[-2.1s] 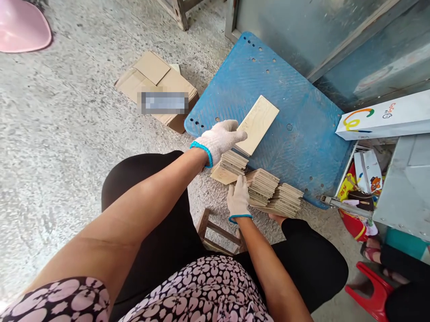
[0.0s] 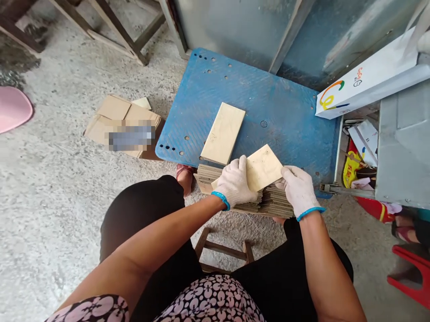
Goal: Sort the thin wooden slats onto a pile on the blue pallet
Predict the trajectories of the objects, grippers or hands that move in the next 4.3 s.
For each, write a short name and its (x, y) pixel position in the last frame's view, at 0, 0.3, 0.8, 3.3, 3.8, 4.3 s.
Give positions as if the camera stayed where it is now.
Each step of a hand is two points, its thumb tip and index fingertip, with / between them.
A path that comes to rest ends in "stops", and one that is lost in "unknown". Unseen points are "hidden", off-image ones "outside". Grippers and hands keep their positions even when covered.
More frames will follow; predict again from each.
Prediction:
thin wooden slat: (249, 174) (258, 183) (225, 146) (264, 148) stops
left hand: (257, 196)/(246, 158) (263, 200)/(248, 161) (230, 149)/(213, 138) unknown
right hand: (281, 169)/(278, 169) (286, 169)/(282, 172) (268, 178)/(266, 183) (256, 185)/(258, 189) (258, 186)/(261, 191) (259, 188)/(261, 192)

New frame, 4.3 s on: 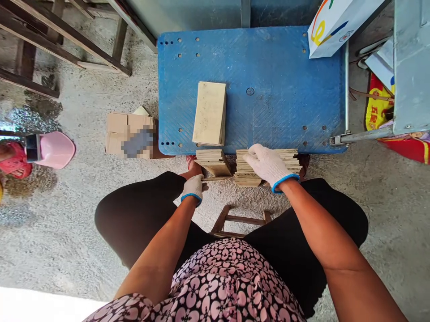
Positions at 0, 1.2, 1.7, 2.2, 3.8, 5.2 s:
thin wooden slat: (214, 179) (215, 176) (206, 179) (217, 155) hidden (211, 105)
left hand: (205, 177)/(203, 178) (212, 182)/(215, 178) unknown
right hand: (246, 156)/(250, 159) (244, 162)/(248, 164) (232, 180)/(235, 175) (239, 153)/(234, 164) (229, 164)/(231, 161) (237, 158)/(243, 156)

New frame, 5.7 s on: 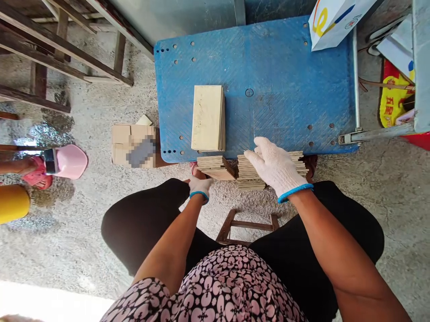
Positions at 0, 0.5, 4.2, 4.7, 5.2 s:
thin wooden slat: (217, 174) (217, 171) hidden (206, 116) (206, 116)
right hand: (247, 152)/(253, 142) (246, 157)/(252, 148) (257, 146)/(264, 139) (256, 146)/(263, 138) (255, 153)/(262, 144)

